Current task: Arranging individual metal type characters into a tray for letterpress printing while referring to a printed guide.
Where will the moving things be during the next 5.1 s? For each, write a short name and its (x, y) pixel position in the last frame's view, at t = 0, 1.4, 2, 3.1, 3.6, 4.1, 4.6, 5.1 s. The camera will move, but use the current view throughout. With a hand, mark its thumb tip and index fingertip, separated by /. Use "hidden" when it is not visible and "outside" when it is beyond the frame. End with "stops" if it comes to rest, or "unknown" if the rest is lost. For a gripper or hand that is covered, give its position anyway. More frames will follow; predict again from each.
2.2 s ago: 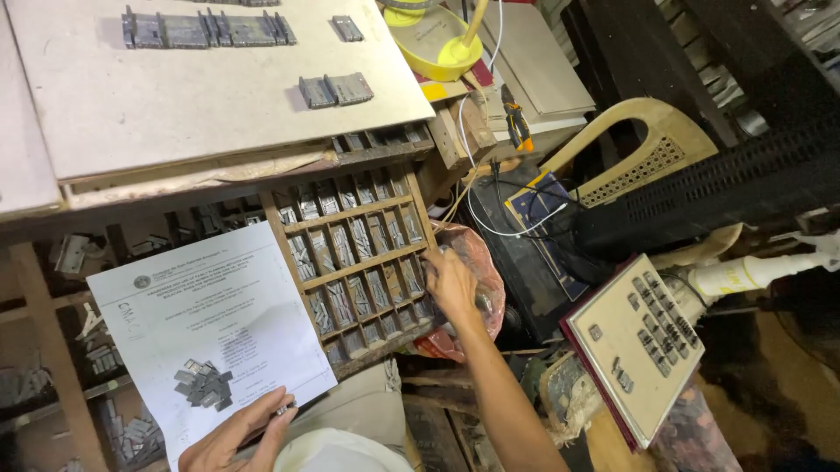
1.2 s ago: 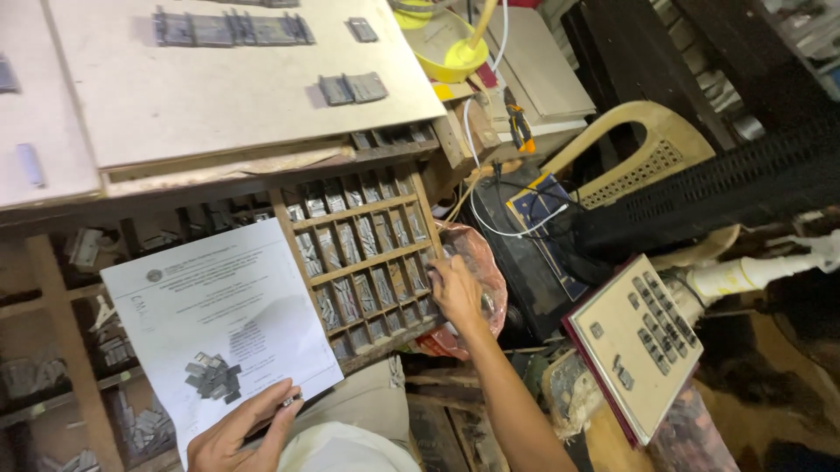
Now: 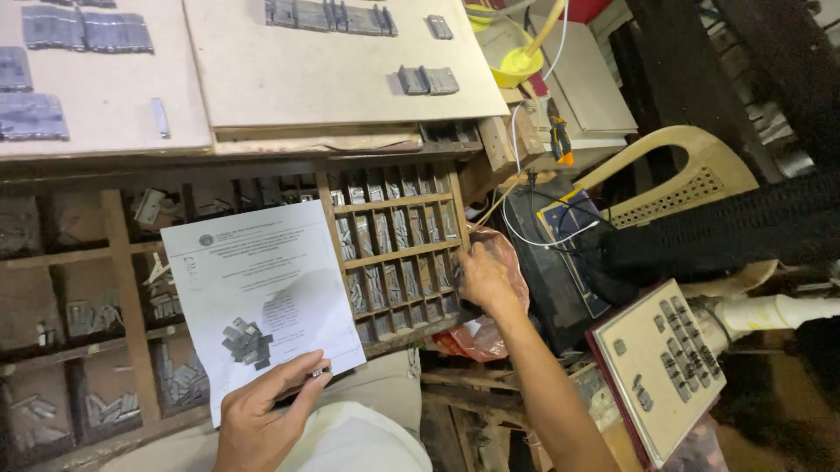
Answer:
small row of metal type: (319, 371) (317, 380) (324, 375) (313, 371) (326, 383) (334, 386) (342, 389) (349, 392)
single metal type piece: hidden (399, 332) hidden (359, 367) (350, 379) (344, 380) hidden hidden
left hand: (324, 381)/(319, 355) (322, 387)/(319, 365) (330, 384)/(327, 363) (318, 378)/(313, 358) (325, 391)/(324, 367) (317, 396)/(330, 375) (329, 421)/(338, 384) (345, 402)/(343, 379)
right hand: (464, 292)/(459, 256) (408, 338)/(400, 326) (396, 346)/(386, 343) (372, 368)/(360, 363) (363, 389)/(368, 359) (344, 392)/(347, 374) (349, 395)/(346, 382) (367, 395)/(364, 384)

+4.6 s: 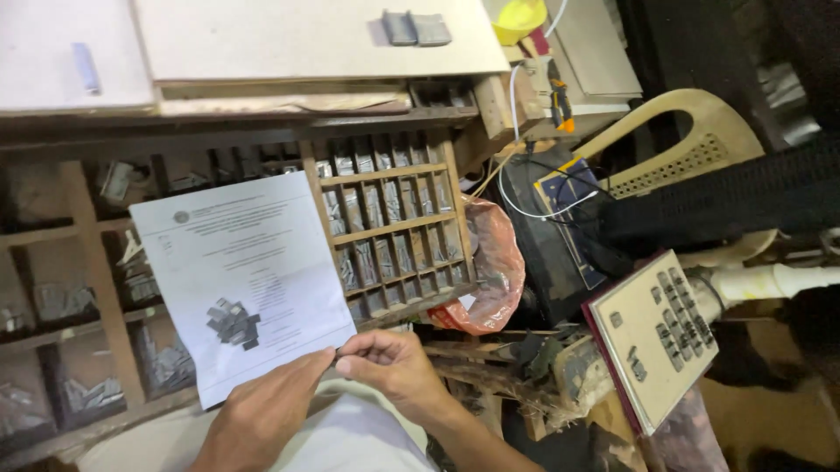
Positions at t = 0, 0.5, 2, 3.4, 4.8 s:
left hand: (320, 393)/(328, 356) (336, 373)/(334, 350) (331, 375)/(327, 345) (332, 364)/(339, 338) (326, 356)/(329, 331)
right hand: (340, 367)/(336, 354) (359, 366)/(357, 355) (341, 377)/(337, 359) (452, 266)/(445, 265) (455, 247)/(453, 236)

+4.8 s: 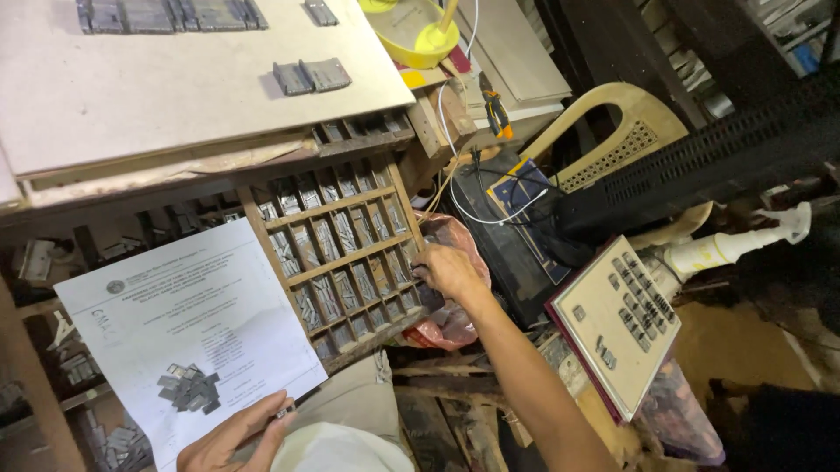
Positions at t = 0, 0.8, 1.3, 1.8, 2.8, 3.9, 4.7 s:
small row of metal type: (283, 410) (281, 410) (282, 411) (279, 412) (280, 420) hidden (303, 427)
single metal type piece: hidden hidden hidden hidden (355, 376) (310, 416) hidden
left hand: (290, 416)/(290, 389) (286, 415)/(286, 387) (288, 414)/(285, 388) (282, 415)/(281, 394) (289, 422)/(280, 406) (284, 436)/(291, 418) (297, 432)/(292, 412)
right hand: (418, 272)/(415, 262) (421, 249)/(426, 258) (417, 267)/(416, 265) (432, 273)/(422, 267) (366, 380)/(364, 374) (317, 424)/(315, 405) (322, 420)/(317, 403)

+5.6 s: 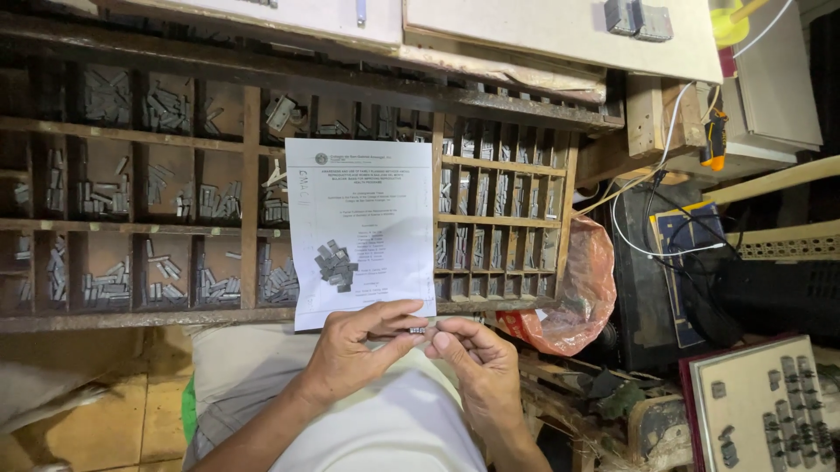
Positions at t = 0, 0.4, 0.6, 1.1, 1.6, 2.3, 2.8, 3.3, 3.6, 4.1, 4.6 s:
left hand: (417, 340)/(420, 304) (419, 344)/(421, 309) (420, 344)/(422, 309) (412, 350)/(417, 321) (412, 351)/(421, 326) (408, 350)/(425, 320) (415, 332)/(426, 314) (407, 328)/(419, 309) (402, 327)/(417, 309) (408, 326)/(418, 312) (408, 327)/(410, 314)
right hand: (440, 341)/(440, 324) (432, 345)/(432, 327) (431, 344)/(430, 326) (434, 347)/(426, 331) (437, 348)/(438, 343) (558, 263)/(553, 264) (563, 271)/(561, 268) (556, 267)/(548, 242) (544, 250)/(548, 236) (557, 260)/(554, 258) (528, 305)/(530, 289)

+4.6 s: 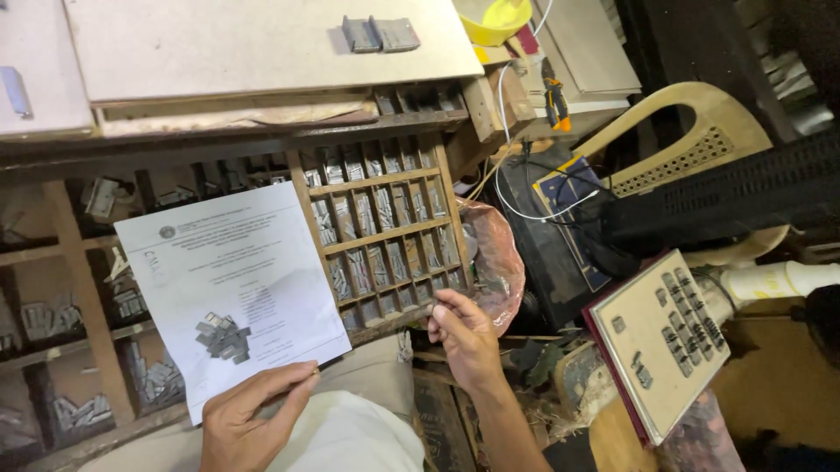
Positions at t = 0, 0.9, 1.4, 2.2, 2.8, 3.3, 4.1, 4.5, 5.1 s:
small row of metal type: hidden (325, 373) (324, 370) (319, 371) hidden hidden (321, 384) (320, 389) (326, 394)
left hand: (313, 384)/(312, 369) (329, 383)/(317, 355) (330, 381)/(316, 353) (323, 380)/(312, 353) (315, 398)/(318, 384) (322, 402)/(328, 366) (320, 395)/(315, 367) (326, 397)/(317, 372) (328, 404)/(324, 380)
right hand: (439, 312)/(437, 295) (336, 368)/(325, 361) (335, 369)/(326, 363) (350, 370)/(342, 357) (337, 379)/(331, 375) (349, 391)/(348, 373) (362, 383)/(349, 380) (345, 394)/(329, 390) (349, 398)/(332, 393)

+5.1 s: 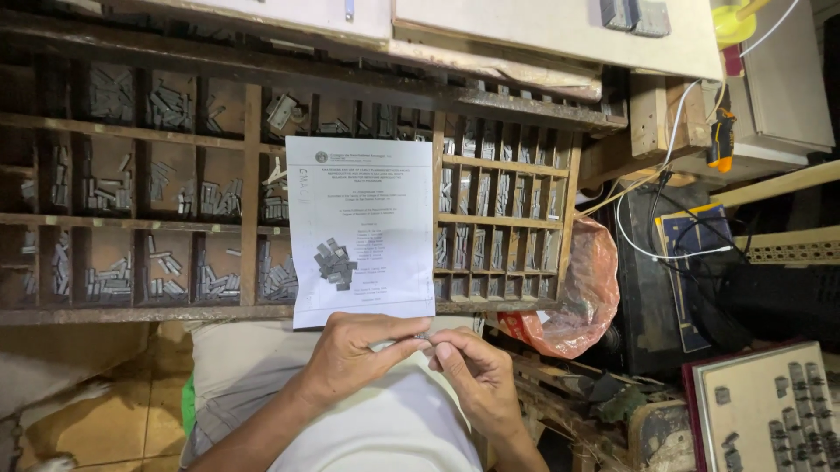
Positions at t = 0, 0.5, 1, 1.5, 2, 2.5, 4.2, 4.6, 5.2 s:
small row of metal type: (423, 338) (428, 323) (433, 307) (439, 289) outside hidden hidden hidden outside
left hand: (421, 348)/(425, 325) (424, 344)/(442, 326) (411, 337)/(433, 316) (364, 312)/(372, 267) unknown
right hand: (442, 350)/(427, 340) (429, 345)/(430, 333) (429, 344)/(427, 336) (449, 289)/(454, 291) outside outside unknown

